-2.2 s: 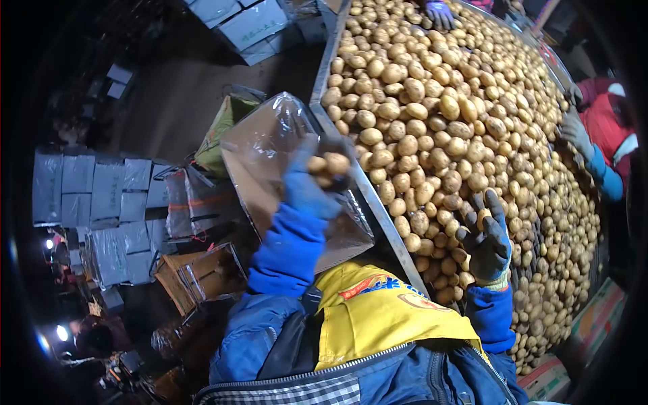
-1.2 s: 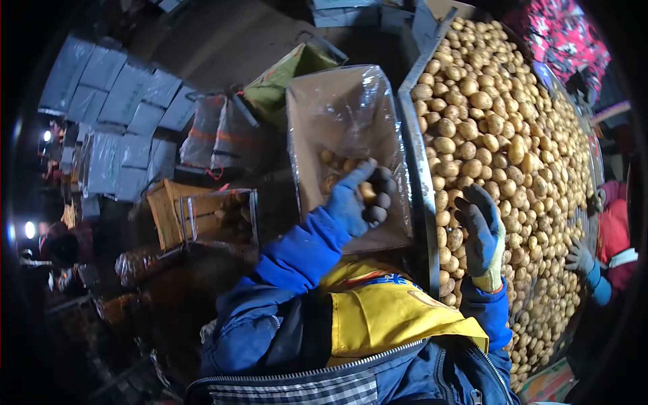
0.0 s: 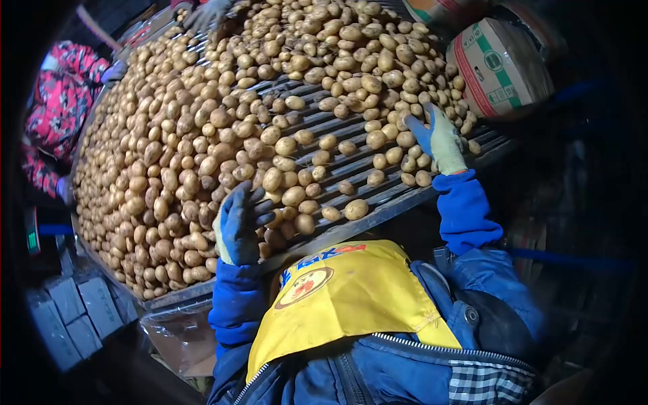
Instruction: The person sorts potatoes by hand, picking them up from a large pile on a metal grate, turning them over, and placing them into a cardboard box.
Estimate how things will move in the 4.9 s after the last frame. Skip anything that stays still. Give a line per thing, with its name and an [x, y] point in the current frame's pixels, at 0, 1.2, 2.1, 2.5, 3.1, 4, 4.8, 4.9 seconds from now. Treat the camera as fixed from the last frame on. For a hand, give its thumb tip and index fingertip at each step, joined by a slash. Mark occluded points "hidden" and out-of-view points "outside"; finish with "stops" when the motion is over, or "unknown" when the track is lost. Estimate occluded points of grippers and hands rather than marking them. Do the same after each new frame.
round yellow potato: hidden [361, 134] [327, 167] [337, 141] [279, 148] [330, 119] [220, 200] [202, 227]
oval yellow potato: hidden hidden hidden [356, 160] [288, 159] [350, 138] [239, 184] [219, 208]
spotted yellow potato: hidden hidden hidden hidden hidden hidden [214, 179] [194, 206]
left hand: [237, 196]/[247, 184] [283, 187]/[286, 164] [250, 178]/[241, 161] [272, 172]/[275, 145] [249, 149]/[237, 140] [301, 161]/[300, 148] [187, 190]/[207, 160] [170, 216]/[189, 184]
right hand: [405, 120]/[423, 103] [351, 145]/[356, 120] [328, 176]/[324, 161] [344, 140]/[327, 135] [293, 170]/[280, 154] [336, 108]/[321, 114] [221, 187]/[209, 158] [220, 163]/[210, 139]

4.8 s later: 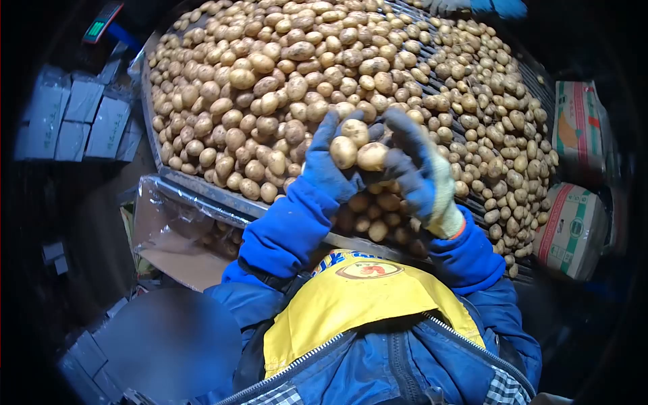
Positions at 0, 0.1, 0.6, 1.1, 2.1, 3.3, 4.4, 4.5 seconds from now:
round yellow potato: [343, 152] [311, 161] [186, 250] hidden hidden hidden hidden hidden
oval yellow potato: [373, 156] [344, 161] [196, 239] hidden hidden hidden hidden hidden
spotted yellow potato: [354, 132] [321, 138] [178, 240] hidden hidden hidden hidden hidden
left hand: [322, 116]/[361, 110] [291, 124]/[332, 114] [174, 245]/[174, 233] [310, 169]/[311, 147] [383, 164]/[391, 152] [422, 200]/[441, 184] [425, 166]/[433, 190] [419, 164]/[428, 187]
right hand: [386, 157]/[388, 120] [402, 138]/[404, 108] [407, 143]/[405, 125] [471, 248]/[487, 232] [484, 196]/[506, 190] [466, 233]/[480, 221] [485, 198]/[486, 181] [485, 196]/[488, 183]

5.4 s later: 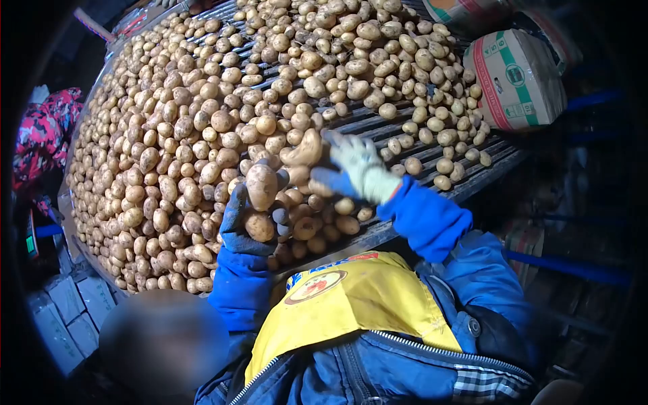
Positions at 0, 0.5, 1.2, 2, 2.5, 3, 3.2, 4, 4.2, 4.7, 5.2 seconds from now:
round brown potato: [259, 226] [230, 252] [197, 308] [283, 400] hidden hidden hidden hidden hidden hidden hidden
large oblong potato: [261, 186] [222, 217] [173, 289] hidden hidden hidden hidden hidden hidden hidden hidden
smooth pale potato: hidden hidden hidden hidden hidden hidden hidden [306, 98] [314, 104] [249, 195] [251, 191]
left hand: [230, 185]/[261, 164] [195, 220]/[221, 191] [165, 307]/[164, 279] outside/[268, 403] [171, 321]/[162, 294] [232, 200]/[255, 193] [231, 200]/[251, 194] [239, 203]/[263, 198] [247, 206]/[259, 187] [233, 194]/[255, 182] [230, 185]/[261, 182]
right hand: [317, 176]/[319, 143] [339, 130]/[329, 107] [336, 102]/[334, 89] [360, 176]/[350, 179] [277, 157]/[264, 144] [317, 96]/[319, 72] [298, 107]/[300, 87] [309, 111]/[300, 86] [307, 110]/[311, 102] [284, 134]/[289, 120] [318, 113]/[312, 85]

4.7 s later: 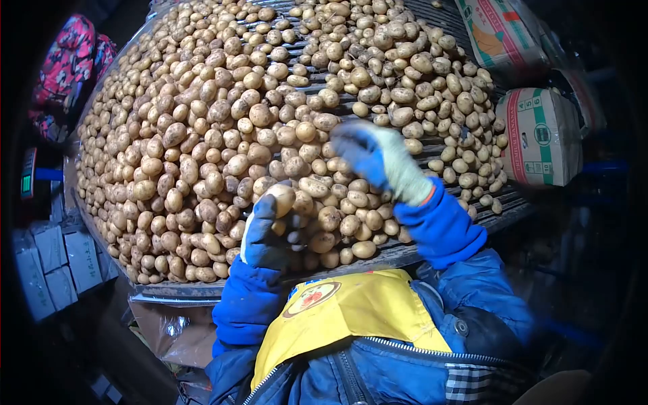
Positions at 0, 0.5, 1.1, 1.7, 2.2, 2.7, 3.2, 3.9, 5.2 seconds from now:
smooth pale potato: [279, 199] [283, 195] [221, 236] [189, 342] hidden hidden hidden hidden hidden
small oval potato: [360, 108] [352, 115] [299, 127] [191, 355] hidden hidden hidden hidden hidden
left hand: [265, 195]/[287, 187] [263, 185]/[295, 189] [201, 238]/[230, 231] [170, 346]/[173, 331] [130, 363]/[128, 341] [264, 266]/[226, 239] [228, 262]/[191, 244] [181, 197]/[156, 160] [328, 275]/[317, 238]
right hand: [332, 148]/[336, 134] [357, 131]/[356, 102] [294, 147]/[293, 117] [214, 294]/[195, 265] [237, 247]/[217, 222] [314, 257]/[286, 232] [248, 225]/[212, 220] [190, 189]/[174, 188] [379, 244]/[358, 202]

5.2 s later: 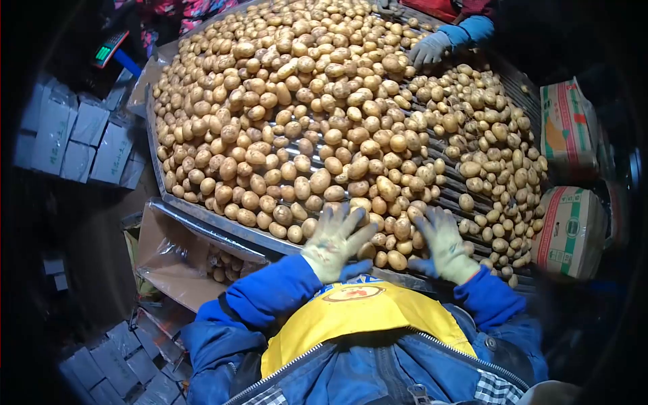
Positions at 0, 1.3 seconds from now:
left hand: [366, 265]/[374, 228] [247, 77]/[236, 71]
right hand: [416, 261]/[416, 216] [272, 59]/[272, 29]

